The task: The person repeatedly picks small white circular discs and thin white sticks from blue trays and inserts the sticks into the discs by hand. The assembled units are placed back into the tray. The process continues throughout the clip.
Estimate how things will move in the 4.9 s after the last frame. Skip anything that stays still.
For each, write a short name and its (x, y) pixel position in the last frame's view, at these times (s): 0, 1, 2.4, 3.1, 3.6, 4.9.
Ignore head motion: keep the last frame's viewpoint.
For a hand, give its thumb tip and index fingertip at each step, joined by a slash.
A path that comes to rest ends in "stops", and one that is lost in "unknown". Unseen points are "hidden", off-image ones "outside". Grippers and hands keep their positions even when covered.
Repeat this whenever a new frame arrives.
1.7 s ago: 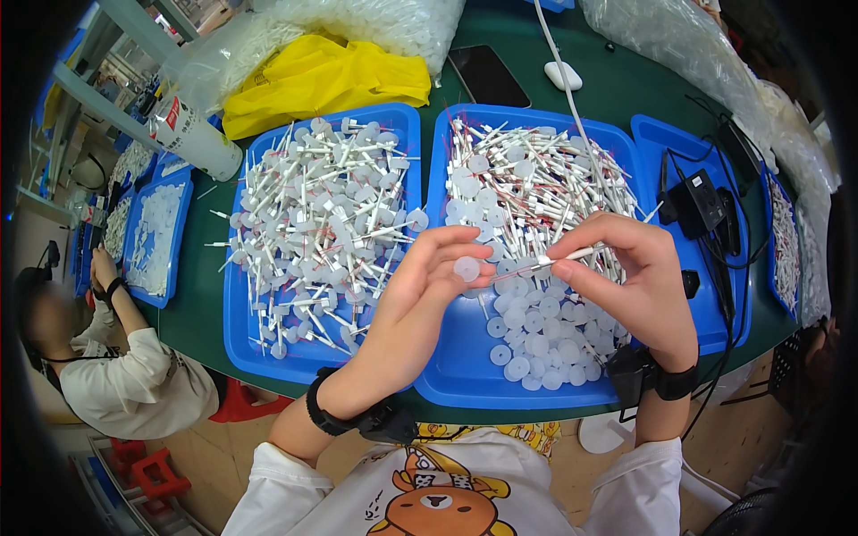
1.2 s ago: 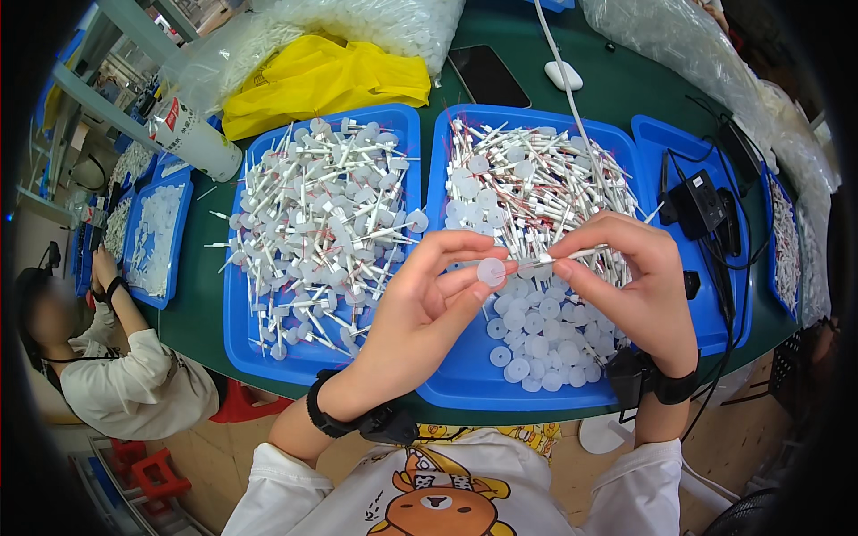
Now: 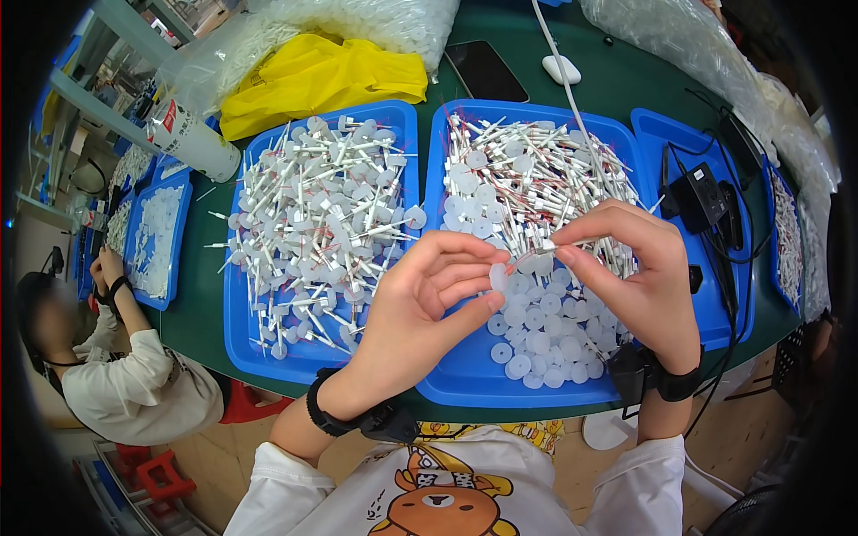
white plastic disc: (499, 277) (487, 268) (499, 283) (512, 297) (513, 302) (517, 313)
white stick with red wires: (555, 248) (550, 262) (547, 271) (543, 286) (536, 293) (529, 312)
left hand: (497, 304)/(488, 248) (485, 289)/(483, 248) (495, 319)/(496, 261) (506, 330)/(509, 278) (506, 332)/(508, 300) (501, 334)/(506, 312)
right hand: (566, 256)/(567, 239) (572, 273)/(564, 260) (568, 284)/(559, 273) (545, 308)/(542, 285) (545, 311)/(543, 303) (543, 308)/(543, 324)

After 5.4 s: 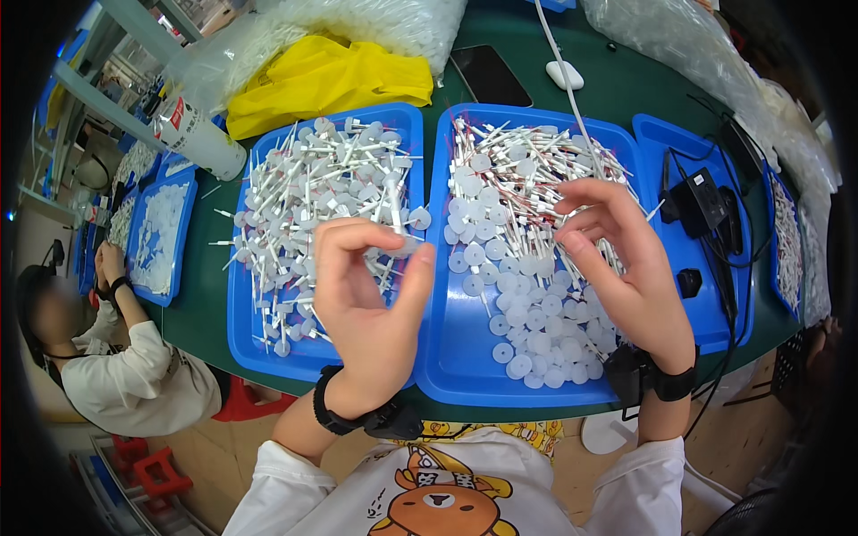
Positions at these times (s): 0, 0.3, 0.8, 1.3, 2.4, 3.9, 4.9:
white plastic disc: (473, 284) (473, 284) (473, 284) (488, 282) (474, 245) (467, 247) (502, 284)
white stick with red wires: hidden hidden hidden hidden (557, 237) (541, 252) (543, 280)
left hand: (425, 254)/(394, 238) (366, 257)/(359, 233) (465, 302)/(469, 281) (484, 300)/(480, 273) (471, 270)/(469, 219) (456, 255)/(467, 226) (499, 318)/(503, 266)
right hand: (567, 244)/(563, 198) (555, 267)/(546, 232) (561, 277)/(553, 247) (552, 283)/(548, 242) (572, 249)/(574, 230) (562, 270)/(561, 250) (551, 298)/(546, 271)

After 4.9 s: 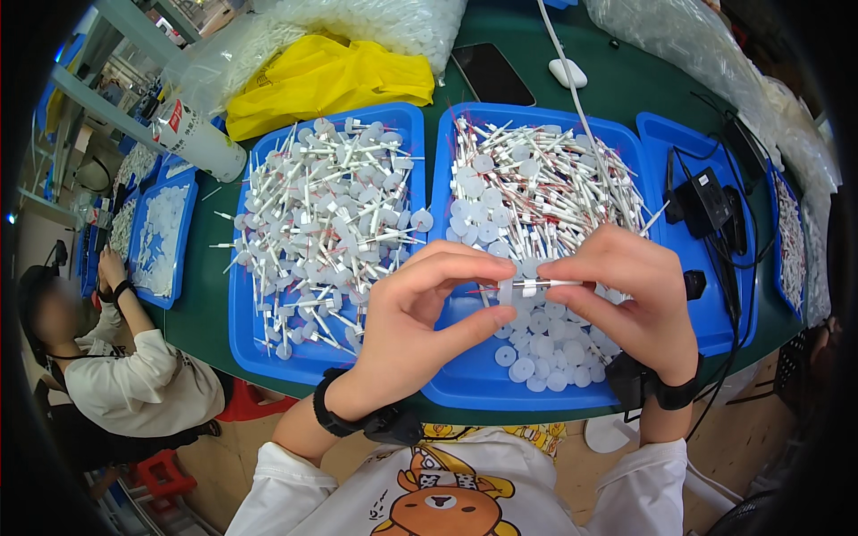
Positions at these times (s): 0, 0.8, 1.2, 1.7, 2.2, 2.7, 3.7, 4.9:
white plastic disc: (505, 291) (518, 310) (515, 303) hidden hidden hidden hidden hidden
white stick with red wires: (547, 284) (538, 314) (540, 287) hidden hidden hidden hidden hidden
white stick with red wires: (486, 303) (486, 303) (486, 303) (486, 303) (486, 314) hidden hidden (535, 278)
left hand: (502, 322)/(507, 270) (512, 333)/(518, 299) (500, 323)/(497, 283) (447, 282)/(456, 247) (470, 306)/(488, 295) (473, 308)/(490, 294) (510, 333)/(512, 319) (501, 295)/(501, 257)
right hand: (555, 302)/(550, 276) (551, 319)/(544, 313) (549, 284)/(539, 240) (575, 240)/(568, 196) (555, 277)/(547, 265) (554, 286)/(544, 271) (540, 310)/(541, 298) (549, 285)/(538, 273)

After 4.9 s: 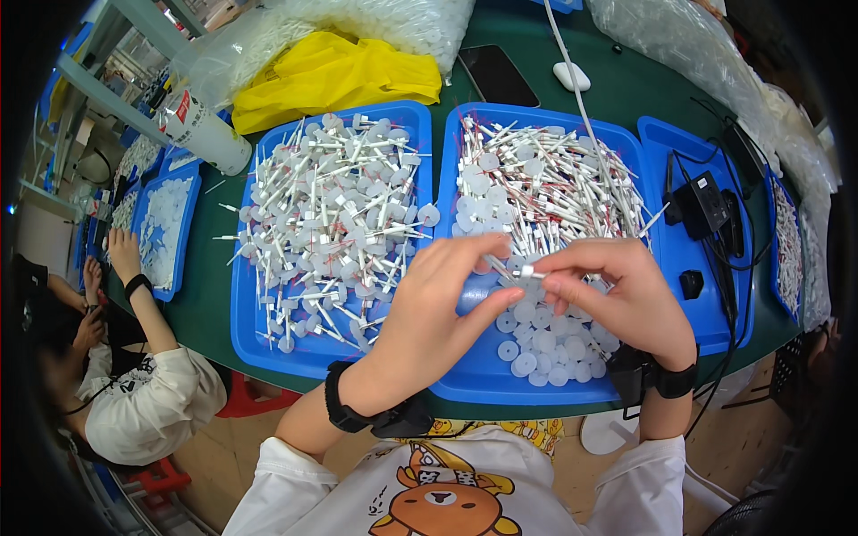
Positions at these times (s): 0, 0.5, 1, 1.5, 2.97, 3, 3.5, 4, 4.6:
white plastic disc: hidden hidden (497, 269) (500, 270) (523, 304) (522, 304) (525, 304) (493, 283) hidden
white stick with red wires: (539, 273) (579, 235) (594, 264) (591, 264) (552, 294) (552, 294) (544, 297) (529, 264) hidden
left hand: (505, 290)/(507, 252) (498, 321)/(520, 294) (506, 299)/(476, 239) (504, 300)/(468, 219) (518, 328)/(523, 284) (518, 328)/(523, 285) (520, 328)/(521, 292) (489, 301)/(473, 256) (503, 316)/(517, 283)
right hand: (553, 281)/(541, 269) (581, 243)/(566, 224) (578, 277)/(567, 256) (576, 279)/(565, 259) (553, 314)/(553, 299) (552, 315)/(552, 299) (549, 318)/(547, 305) (564, 278)/(552, 247) (564, 255)/(560, 248)

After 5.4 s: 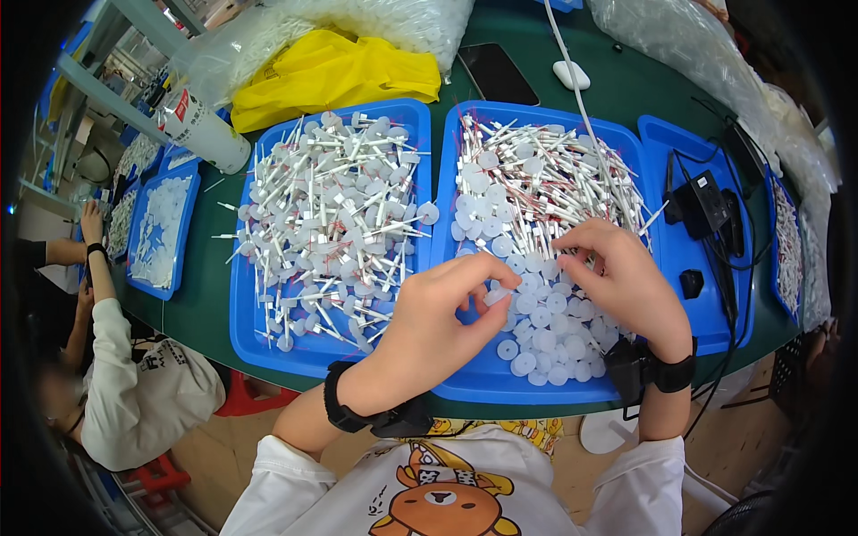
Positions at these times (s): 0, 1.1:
white plastic disc: (496, 297) (488, 248)
left hand: (503, 303)/(508, 285) (476, 264)/(487, 223)
right hand: (565, 267)/(561, 250) (584, 271)/(586, 244)

